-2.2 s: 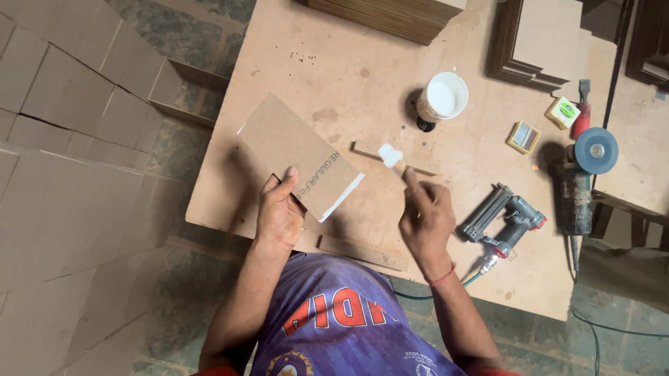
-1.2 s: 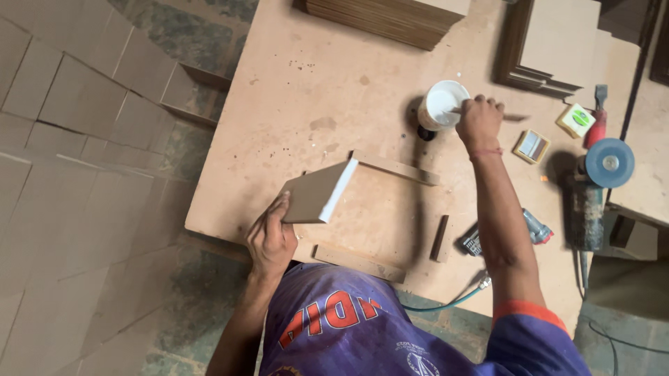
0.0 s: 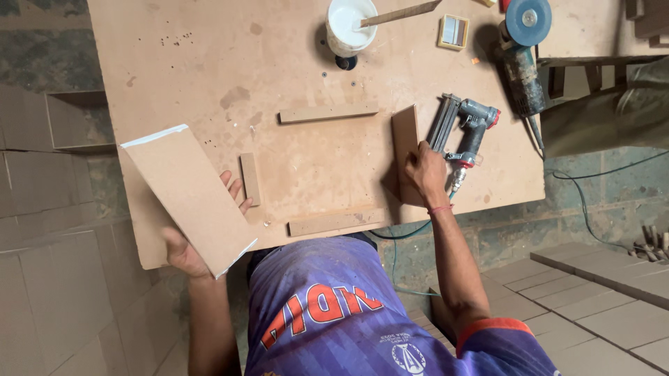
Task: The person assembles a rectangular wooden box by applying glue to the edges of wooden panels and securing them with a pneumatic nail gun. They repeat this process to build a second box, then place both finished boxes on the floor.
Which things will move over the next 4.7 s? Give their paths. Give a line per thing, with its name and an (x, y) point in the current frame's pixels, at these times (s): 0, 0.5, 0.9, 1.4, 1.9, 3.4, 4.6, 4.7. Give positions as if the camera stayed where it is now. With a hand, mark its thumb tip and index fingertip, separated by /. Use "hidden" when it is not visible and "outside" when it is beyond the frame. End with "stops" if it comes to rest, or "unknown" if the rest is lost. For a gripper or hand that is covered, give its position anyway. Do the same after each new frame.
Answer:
short wooden panel with glued ends: (188, 201) (259, 191) (263, 186) (263, 182) (262, 184) (256, 188) (255, 173) (255, 174)
long wooden panel: hidden hidden hidden outside outside (329, 116) stops
long wooden panel: hidden hidden hidden outside outside (224, 57) stops
left hand: (176, 233)/(203, 179) (261, 204)/(244, 171) (262, 202)/(240, 171) (264, 204)/(248, 170) (264, 201)/(250, 169) (251, 169)/(238, 127) (250, 157)/(240, 116) (251, 157)/(241, 116)
right hand: (409, 155)/(421, 155) (395, 113)/(420, 92) outside outside outside (346, 118)/(333, 112) (408, 130)/(405, 103) (407, 130)/(404, 105)

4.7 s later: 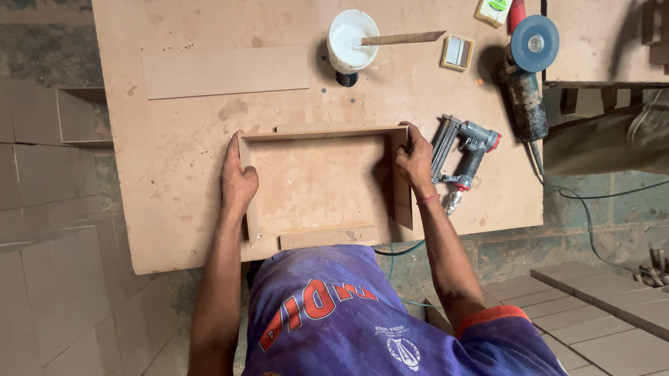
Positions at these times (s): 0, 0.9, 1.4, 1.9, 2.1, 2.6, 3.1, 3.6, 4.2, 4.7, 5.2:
long wooden panel: (226, 72) (218, 68) (216, 45) (429, 169) (373, 274) (333, 252) (341, 250) (340, 245) (342, 240) (341, 238) (339, 236)
left hand: (246, 171)/(239, 131) (203, 172)/(184, 160) (202, 172)/(192, 160) (211, 176)/(205, 161) (215, 189)/(213, 169) (239, 261)/(261, 227) (244, 266)/(266, 232) (245, 264)/(260, 233) (248, 258)/(254, 235) (250, 247)/(253, 235) (253, 254)/(257, 234)
right hand: (404, 151)/(403, 125) (261, 97)/(250, 57) (244, 76)/(229, 15) (401, 204)/(415, 194) (350, 281)/(360, 271) (326, 259)/(339, 248) (335, 253)/(354, 246) (332, 246)/(350, 240) (325, 239)/(345, 236) (324, 235)/(348, 233) (332, 236)/(353, 236)

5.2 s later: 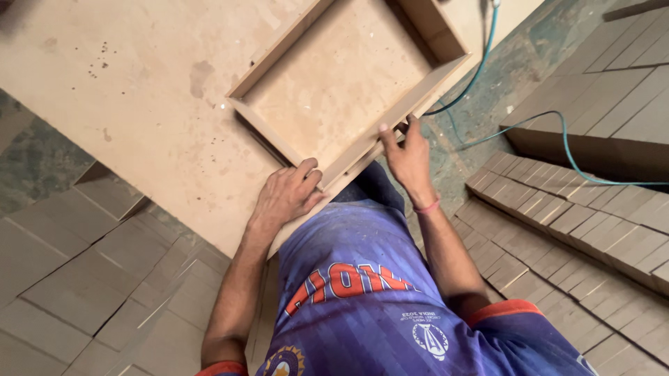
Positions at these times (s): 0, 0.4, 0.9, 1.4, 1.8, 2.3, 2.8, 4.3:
long wooden panel: (391, 123) (392, 125) (378, 131) (380, 130) (376, 134) (384, 128) (375, 132) (370, 134)
grey and red pneumatic nail gun: outside outside outside outside outside outside outside (496, 32)
left hand: (327, 197)/(317, 177) (367, 155)/(359, 132) (426, 103)/(427, 90) (429, 102)/(430, 95) (429, 99)/(429, 93) (470, 68)/(460, 24) (460, 66)/(454, 25) (447, 73)/(451, 30)
right hand: (386, 128)/(405, 113) (465, 69)/(468, 54) (473, 55)/(456, 24) (470, 51)/(465, 45) (473, 50)/(457, 48) (471, 58)/(455, 37) (457, 60)/(450, 58) (510, 42)/(494, 44)

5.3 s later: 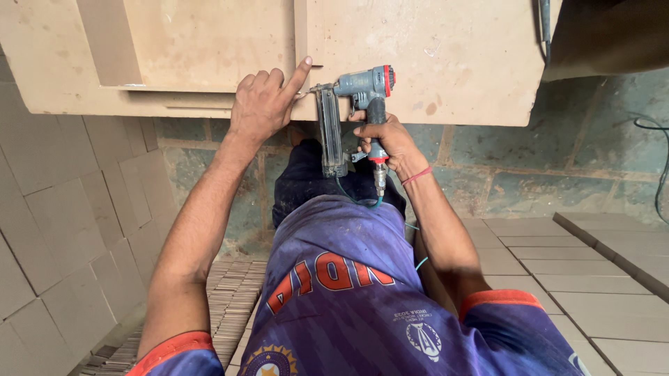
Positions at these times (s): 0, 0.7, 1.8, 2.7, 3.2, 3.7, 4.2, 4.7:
grey and red pneumatic nail gun: (353, 110) (354, 113) (381, 68) (326, 138) (323, 142) (321, 145) (320, 146) (317, 151)
left hand: (295, 96)/(307, 58) (301, 94)/(309, 56) (276, 93)/(274, 55) (312, 125)/(307, 122) (308, 128)/(305, 127) (303, 133)/(298, 126) (302, 134)/(296, 126) (280, 132)/(281, 123)
right hand: (358, 132)/(353, 119) (358, 138)/(354, 122) (381, 97)/(376, 62) (341, 180)/(331, 133) (342, 183)/(330, 134) (345, 189)/(329, 139) (340, 187)/(329, 139) (342, 188)/(340, 132)

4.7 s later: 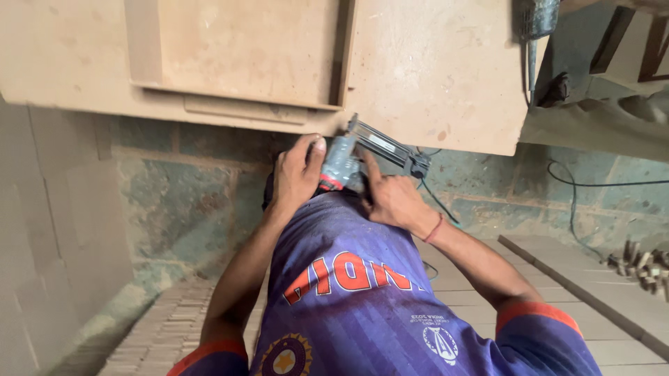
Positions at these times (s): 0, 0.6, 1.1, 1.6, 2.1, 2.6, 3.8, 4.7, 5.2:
grey and red pneumatic nail gun: (364, 162) (431, 70) (399, 29) (390, 36) (389, 41) (397, 32) outside outside outside
left hand: (322, 144)/(318, 135) outside outside outside outside outside (356, 15)/outside (361, 11)/outside (361, 9)/outside
right hand: (368, 200)/(371, 148) (429, 83)/(437, 74) (408, 30)/(406, 34) (401, 50)/(394, 37) (397, 53)/(392, 43) (402, 46)/(398, 34) outside outside outside

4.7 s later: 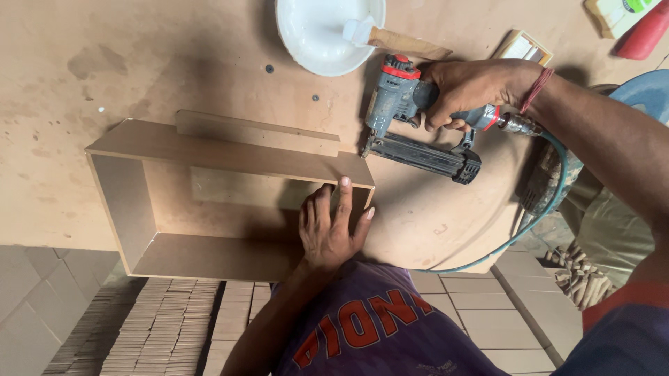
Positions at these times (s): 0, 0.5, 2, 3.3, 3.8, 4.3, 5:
grey and red pneumatic nail gun: (416, 117) (424, 123) (437, 133) (193, 126) (183, 64) (192, 71) (181, 69)
left hand: (370, 212)/(346, 177) (370, 210)/(346, 176) (368, 212)/(343, 177) (131, 186)/(82, 130) (123, 187)/(100, 132) (112, 181)/(105, 135) (110, 183)/(102, 134)
right hand: (433, 130)/(426, 123) (444, 140)/(437, 126) (453, 158)/(458, 158) (212, 179)/(224, 172) (192, 83)/(204, 83) (190, 82)/(196, 59) (181, 83)/(184, 66)

